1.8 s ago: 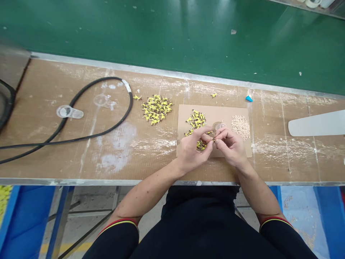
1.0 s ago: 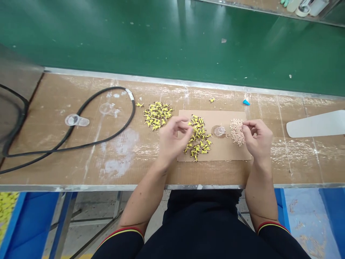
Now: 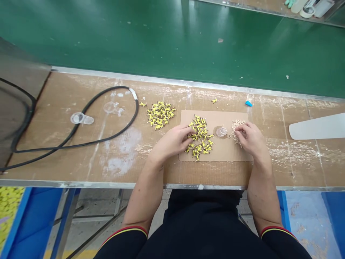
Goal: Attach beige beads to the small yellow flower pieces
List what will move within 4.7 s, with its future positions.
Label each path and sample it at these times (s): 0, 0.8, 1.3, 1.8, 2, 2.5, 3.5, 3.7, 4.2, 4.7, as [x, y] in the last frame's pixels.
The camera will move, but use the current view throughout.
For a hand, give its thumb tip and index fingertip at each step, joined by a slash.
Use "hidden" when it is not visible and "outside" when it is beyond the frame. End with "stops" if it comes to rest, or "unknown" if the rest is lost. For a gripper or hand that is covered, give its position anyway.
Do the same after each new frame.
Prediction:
small yellow and black flower piece: hidden hidden hidden [190, 126] [193, 128] [211, 144] [210, 146] [215, 141] [201, 129] [200, 130]
tiny beige bead: hidden hidden hidden [241, 128] [243, 128] [224, 146] [219, 149] [223, 141] [228, 132] [228, 132]
left hand: [190, 138]/[195, 137] [191, 137]/[191, 137] [188, 137]/[191, 139] [188, 129]/[194, 126] [192, 130]/[197, 129] [217, 150]/[220, 144] [221, 148]/[216, 153] [216, 140]/[217, 145] [205, 130]/[199, 128] [206, 131]/[205, 128]
right hand: [237, 132]/[234, 133] [240, 130]/[240, 135] [242, 130]/[242, 132] [243, 130]/[239, 130] [244, 129]/[241, 129] [225, 151]/[227, 151] [220, 149]/[216, 151] [225, 142]/[222, 143] [229, 132]/[227, 134] [229, 133]/[227, 134]

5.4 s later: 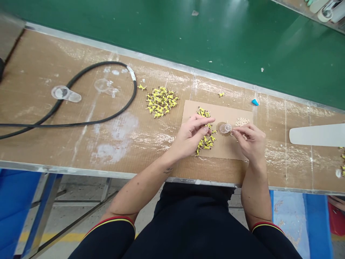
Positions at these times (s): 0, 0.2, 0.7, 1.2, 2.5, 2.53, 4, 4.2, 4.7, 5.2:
small yellow and black flower piece: [209, 126] [215, 132] [221, 142] [218, 138] [218, 133] [218, 134] [222, 142] [221, 142] stops
tiny beige bead: [231, 129] [235, 133] [229, 143] [227, 142] [229, 140] [229, 140] [223, 140] [222, 140] [220, 139] hidden
left hand: [211, 129]/[217, 122] [217, 135]/[223, 129] [224, 145]/[221, 139] [221, 138]/[218, 139] [220, 136]/[214, 127] [220, 137]/[214, 128] [218, 142]/[226, 145] [217, 141]/[226, 143] [217, 141]/[221, 138] [216, 140]/[217, 137]
right hand: [233, 130]/[231, 131] [235, 134]/[234, 134] [229, 143]/[228, 144] [227, 142]/[227, 143] [229, 140]/[228, 142] [229, 140]/[228, 142] [222, 142]/[223, 146] stops

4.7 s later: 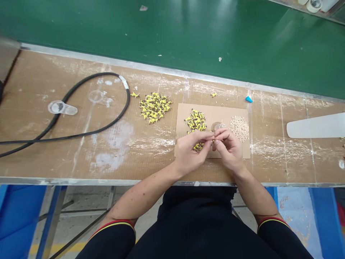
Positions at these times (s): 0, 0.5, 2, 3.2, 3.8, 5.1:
tiny beige bead: hidden hidden hidden hidden [232, 135] [242, 127]
left hand: [211, 142]/[215, 138] [209, 140]/[210, 138] [186, 131]/[192, 133] [188, 128]/[193, 127] [186, 129]/[193, 127] [186, 127]/[190, 128]
right hand: [215, 142]/[216, 143] [215, 145]/[216, 144] [234, 135]/[232, 135] [239, 131]/[230, 134] [233, 136]/[232, 139] [244, 129]/[242, 130]

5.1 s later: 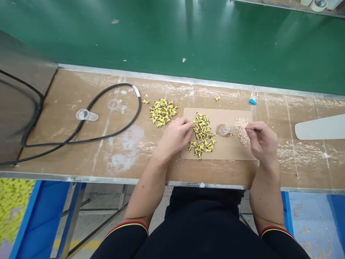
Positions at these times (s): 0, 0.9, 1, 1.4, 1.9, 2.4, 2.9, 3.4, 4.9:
small yellow and black flower piece: [194, 122] [195, 122] [195, 122] [196, 122] [199, 125] [201, 128] [204, 132] [213, 138] [218, 142]
tiny beige bead: [246, 129] [237, 133] [237, 132] [233, 131] [230, 130] [229, 130] [233, 132] [227, 139] [220, 141]
left hand: [191, 129]/[195, 130] [191, 125]/[195, 127] [192, 125]/[195, 127] [193, 125]/[198, 125] [193, 126]/[202, 124] [193, 126]/[202, 126] [202, 130]/[205, 131] [217, 140]/[215, 137] [217, 144]/[217, 139]
right hand: [248, 131]/[246, 131] [238, 132]/[238, 136] [238, 131]/[237, 135] [235, 131]/[233, 134] [232, 130]/[229, 133] [231, 130]/[229, 133] [234, 133]/[233, 135] [228, 140]/[226, 141] [221, 141]/[219, 144]

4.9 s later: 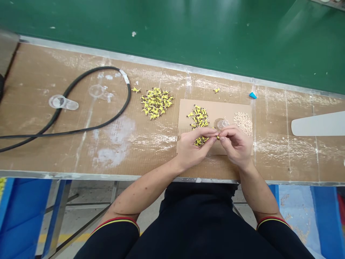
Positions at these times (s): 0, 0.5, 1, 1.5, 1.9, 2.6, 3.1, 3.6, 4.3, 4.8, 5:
small yellow and black flower piece: [218, 137] [217, 137] [216, 137] [218, 140] [219, 141] [153, 101] hidden hidden hidden hidden hidden
left hand: [216, 139]/[217, 133] [213, 139]/[219, 134] [213, 141]/[214, 138] [215, 140]/[207, 133] [215, 141]/[208, 133] [152, 102]/[153, 102] [182, 124]/[187, 123] [190, 127]/[193, 130] [188, 126]/[192, 129] [185, 126]/[193, 128] [185, 126]/[191, 128]
right hand: [220, 137]/[219, 139] [219, 137]/[219, 141] [218, 137]/[218, 141] [220, 139]/[217, 139] [221, 139]/[217, 140] [238, 132]/[233, 131] [252, 122]/[249, 121] [238, 132]/[234, 132] [235, 130]/[235, 133] [236, 130]/[236, 135] [238, 129]/[239, 134]

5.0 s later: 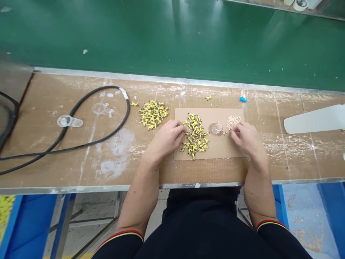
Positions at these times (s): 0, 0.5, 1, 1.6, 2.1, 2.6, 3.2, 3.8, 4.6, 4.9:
small yellow and black flower piece: hidden [186, 125] [188, 131] [189, 132] [192, 133] [214, 146] [212, 144] [202, 132] stops
tiny beige bead: hidden [239, 126] [240, 125] [239, 126] [236, 131] [216, 144] [214, 143] [223, 129] stops
left hand: [182, 133]/[187, 135] [181, 131]/[186, 132] [181, 134]/[188, 134] [190, 132]/[191, 133] [193, 133]/[192, 135] [217, 148]/[215, 148] [217, 144]/[215, 146] [205, 133]/[202, 128] [206, 136]/[203, 133] [206, 135]/[204, 133]
right hand: [233, 132]/[234, 136] [240, 128]/[240, 129] [241, 125]/[238, 126] [241, 125]/[239, 128] [236, 132]/[235, 133] [216, 143]/[214, 145] [216, 142]/[213, 143] [224, 130]/[222, 131] stops

